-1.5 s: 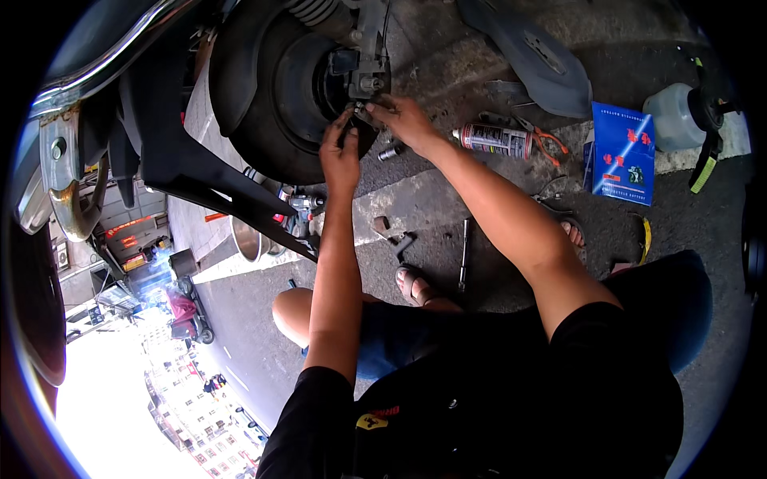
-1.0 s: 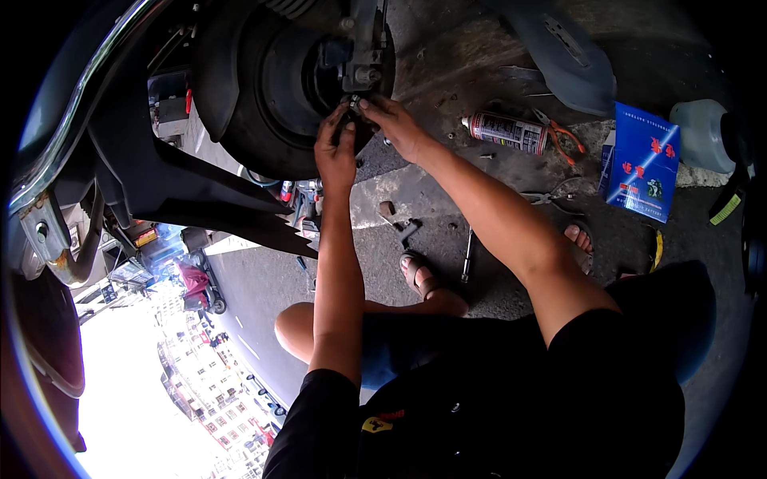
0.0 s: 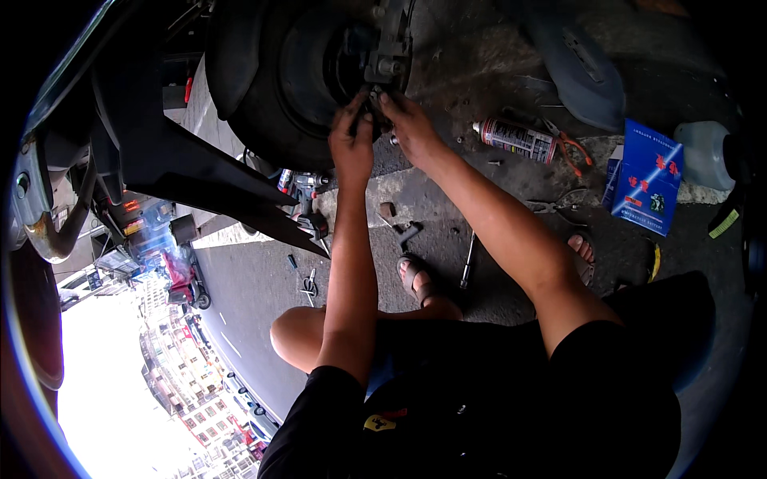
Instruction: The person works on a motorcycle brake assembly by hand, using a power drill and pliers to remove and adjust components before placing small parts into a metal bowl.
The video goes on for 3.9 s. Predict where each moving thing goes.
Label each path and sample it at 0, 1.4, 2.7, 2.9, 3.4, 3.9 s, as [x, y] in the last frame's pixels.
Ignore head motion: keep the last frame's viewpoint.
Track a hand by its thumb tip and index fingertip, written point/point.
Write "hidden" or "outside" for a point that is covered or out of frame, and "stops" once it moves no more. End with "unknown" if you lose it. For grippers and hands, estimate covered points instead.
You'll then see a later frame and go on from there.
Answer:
small metal brake bracket: [374, 97] [383, 96] [407, 89] [414, 86] [409, 87] [378, 102]
left hand: [366, 116]/[364, 94] [370, 115]/[368, 91] [418, 103]/[404, 103] [422, 98]/[409, 99] [415, 110]/[401, 108] [379, 113]/[370, 107]
right hand: [383, 96]/[373, 95] [394, 94]/[389, 95] [409, 70]/[412, 76] [414, 69]/[419, 75] [416, 69]/[418, 77] [385, 101]/[400, 94]

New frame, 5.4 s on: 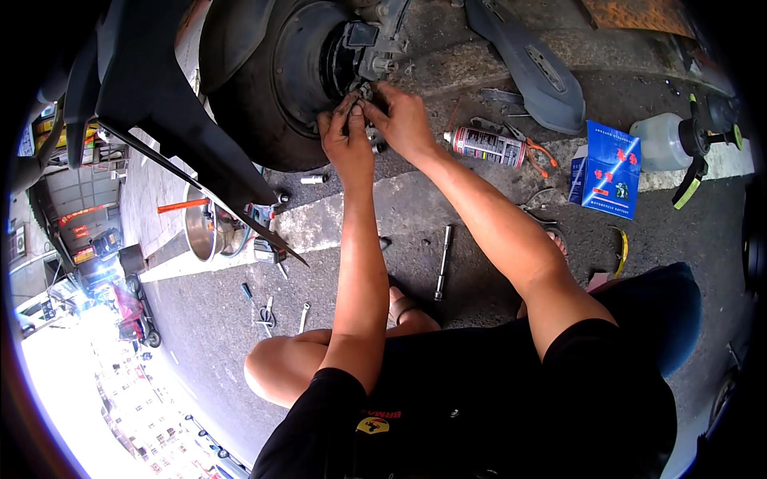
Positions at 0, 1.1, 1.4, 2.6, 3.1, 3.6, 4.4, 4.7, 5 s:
small metal brake bracket: [361, 95] [362, 94] [362, 94] [360, 94] [364, 92] [362, 97] [387, 93] stops
left hand: [356, 109]/[355, 95] [356, 108]/[354, 95] [356, 108]/[353, 95] [350, 109]/[331, 98] [366, 98]/[313, 91] [363, 120]/[331, 109] [404, 95]/[384, 94] stops
right hand: [367, 103]/[378, 97] [366, 106]/[377, 98] [368, 108]/[377, 98] [366, 106]/[376, 94] [374, 105]/[379, 90] [387, 77]/[391, 81] [399, 76]/[400, 78] [401, 74]/[403, 76] [405, 80]/[401, 84]

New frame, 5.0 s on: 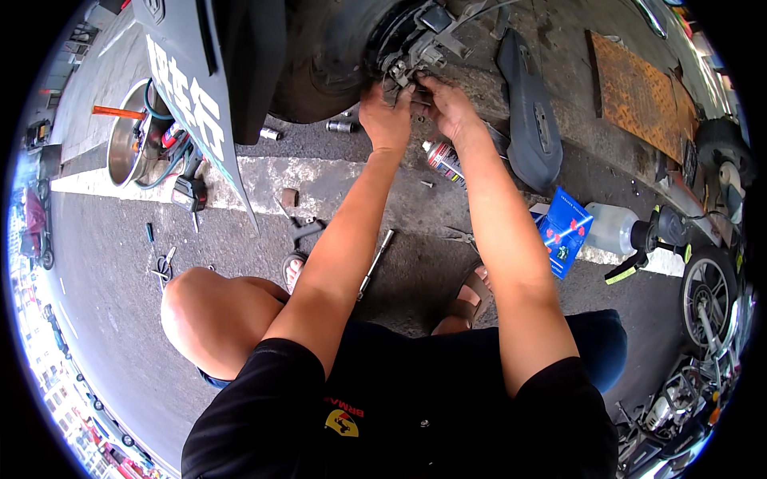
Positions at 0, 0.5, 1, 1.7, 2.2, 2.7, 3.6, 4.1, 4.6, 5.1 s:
left hand: [410, 90]/[393, 83] [409, 88]/[392, 83] [412, 89]/[391, 82] [410, 93]/[391, 85] [416, 89]/[396, 81] [412, 89]/[395, 81] [403, 89]/[388, 80] [394, 93]/[380, 88] [390, 100]/[374, 93] [389, 106]/[371, 93]
right hand: [420, 76]/[413, 78] [424, 66]/[420, 64] [425, 64]/[423, 65] [429, 66]/[427, 64] [429, 64]/[427, 66] [429, 66]/[426, 64] [410, 67]/[409, 64] stops

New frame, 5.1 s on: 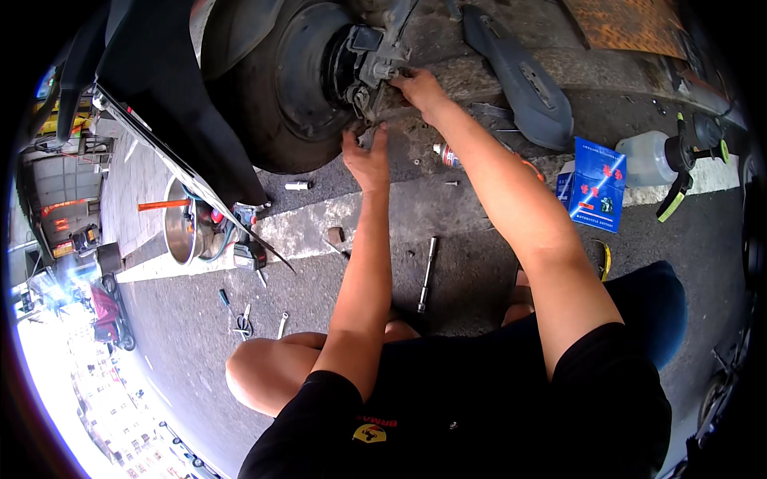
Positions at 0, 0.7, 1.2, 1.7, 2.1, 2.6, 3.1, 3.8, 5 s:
steel socket wrench: [428, 274] [428, 274] [410, 207] [406, 133] [445, 262] [473, 304] stops
small metal brake bracket: [361, 102] [365, 98] [365, 98] [365, 98] [365, 98] [365, 98] [363, 98] [363, 96] [380, 105]
short steel bolt: [452, 183] [452, 183] [452, 183] [452, 183] [452, 183] [421, 172] hidden hidden hidden
left hand: [384, 126]/[365, 122] [358, 148]/[358, 144] [357, 118]/[352, 110] [353, 110]/[354, 105] [358, 134]/[361, 130] [363, 133]/[365, 130] [349, 119]/[352, 112] [349, 110]/[348, 107] [371, 98]/[366, 110]
right hand: [388, 78]/[389, 82] [420, 217]/[414, 209] [428, 208]/[439, 201] [416, 146]/[431, 155] [435, 221]/[443, 210] [427, 173]/[433, 167] [361, 110]/[371, 113] [365, 107]/[378, 109] [386, 118]/[399, 109]

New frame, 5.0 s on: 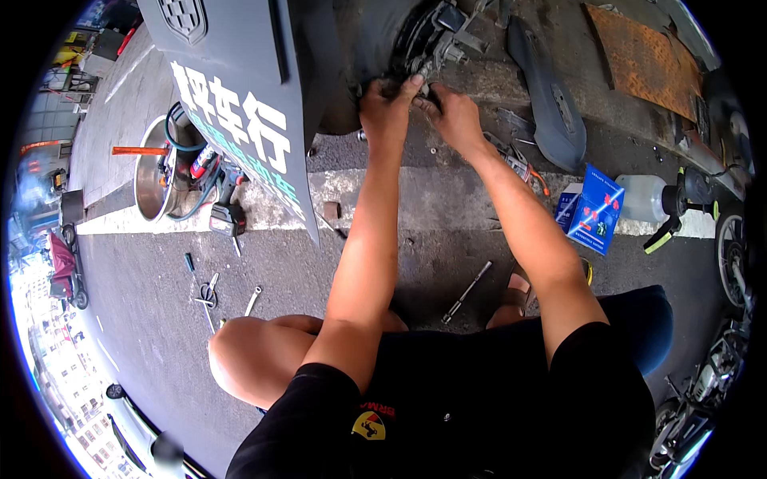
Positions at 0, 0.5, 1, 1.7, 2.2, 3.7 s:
small metal brake bracket: [422, 86] [411, 77] [398, 79] stops
small steel nut: [433, 151] [424, 136] hidden hidden hidden hidden
left hand: [417, 77]/[403, 87] [393, 84]/[383, 85] [387, 76]/[382, 85] [382, 69]/[379, 77] [381, 68]/[385, 76] [385, 70]/[387, 75]
right hand: [418, 101]/[432, 94] [425, 145]/[424, 140] [417, 80]/[414, 79] [407, 70]/[415, 62] [408, 69]/[417, 61] [403, 67]/[406, 59]

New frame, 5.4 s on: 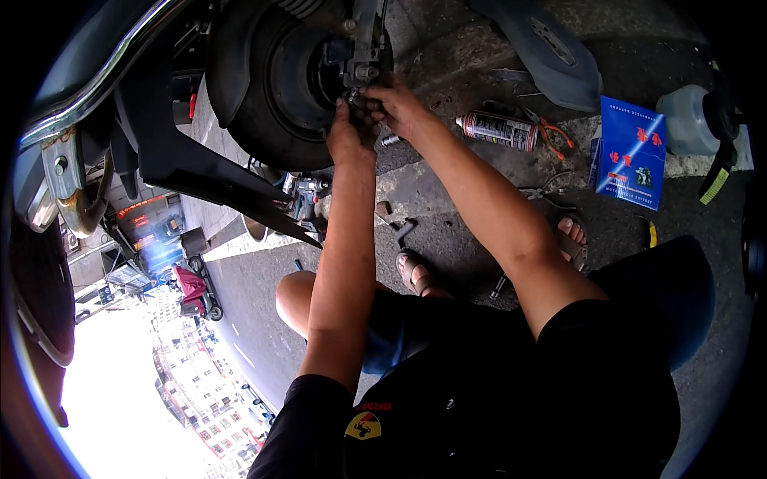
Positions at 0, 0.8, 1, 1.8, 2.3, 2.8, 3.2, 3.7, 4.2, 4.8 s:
right hand: [361, 91]/[366, 76] [361, 90]/[365, 79] [360, 91]/[365, 76] [359, 91]/[363, 75] [361, 91]/[365, 74] [363, 91]/[367, 73] [361, 92]/[366, 73] [361, 93]/[368, 71] [361, 92]/[370, 75] [390, 93]/[382, 101]

